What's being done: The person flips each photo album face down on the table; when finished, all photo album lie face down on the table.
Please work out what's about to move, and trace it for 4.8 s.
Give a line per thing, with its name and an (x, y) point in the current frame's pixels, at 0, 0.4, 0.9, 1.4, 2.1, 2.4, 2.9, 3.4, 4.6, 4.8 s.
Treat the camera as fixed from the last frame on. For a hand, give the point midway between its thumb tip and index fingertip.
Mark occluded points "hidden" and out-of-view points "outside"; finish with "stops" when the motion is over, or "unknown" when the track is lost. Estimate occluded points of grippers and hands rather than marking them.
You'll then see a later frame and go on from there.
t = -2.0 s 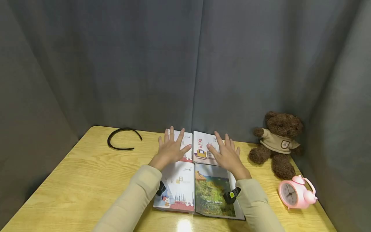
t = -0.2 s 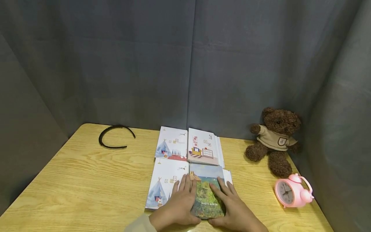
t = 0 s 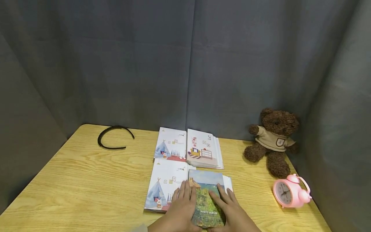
green landscape photo album: (209, 198) (211, 202) (209, 197) (209, 194) (217, 195) (215, 194) (216, 195) (229, 202) (225, 205) (225, 203)
left hand: (199, 202) (201, 202) (204, 194) (209, 195) (217, 200) (209, 199) (209, 200) (218, 209) (218, 216) (201, 209)
right hand: (207, 201) (210, 206) (210, 199) (207, 198) (213, 195) (211, 196) (213, 197) (239, 199) (236, 204) (221, 198)

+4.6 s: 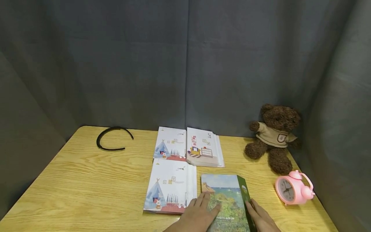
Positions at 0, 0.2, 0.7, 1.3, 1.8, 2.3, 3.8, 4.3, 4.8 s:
white and blue photo album with tent picture: (169, 185) (169, 185) (171, 186) (171, 188) (170, 196) (171, 193) (179, 188) (179, 191) (175, 199)
left hand: (219, 215) (202, 209) (164, 191) (163, 193) (163, 202) (162, 195) (183, 198) (177, 198) (170, 209)
right hand: (238, 203) (222, 197) (177, 193) (172, 194) (170, 202) (168, 199) (175, 191) (180, 192) (180, 208)

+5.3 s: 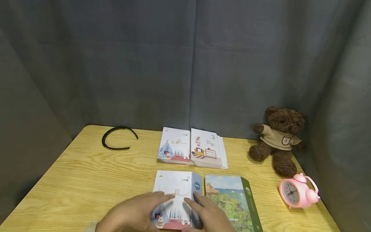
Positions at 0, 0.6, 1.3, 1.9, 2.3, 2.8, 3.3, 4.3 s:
white and beige photo album with bedroom picture: (208, 148) (208, 148) (208, 149) (211, 152) (212, 147) (216, 146) (221, 146) (221, 146)
left hand: (175, 202) (200, 150) (201, 153) (202, 154) (206, 147) (220, 148) (223, 148) (216, 156)
right hand: (185, 205) (214, 149) (210, 156) (211, 158) (210, 151) (215, 146) (217, 147) (222, 148)

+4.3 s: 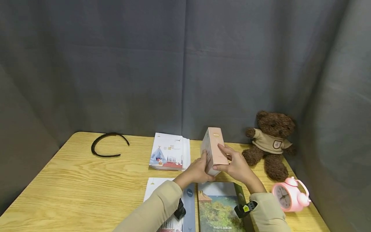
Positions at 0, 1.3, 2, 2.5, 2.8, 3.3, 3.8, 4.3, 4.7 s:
white and beige photo album with bedroom picture: (214, 151) (210, 161) stops
left hand: (209, 161) (199, 164) (160, 156) (161, 158) (161, 161) (160, 159) (160, 153) (167, 148) (175, 152)
right hand: (214, 153) (213, 161) (174, 158) (172, 160) (172, 163) (172, 162) (168, 157) (170, 153) (175, 154)

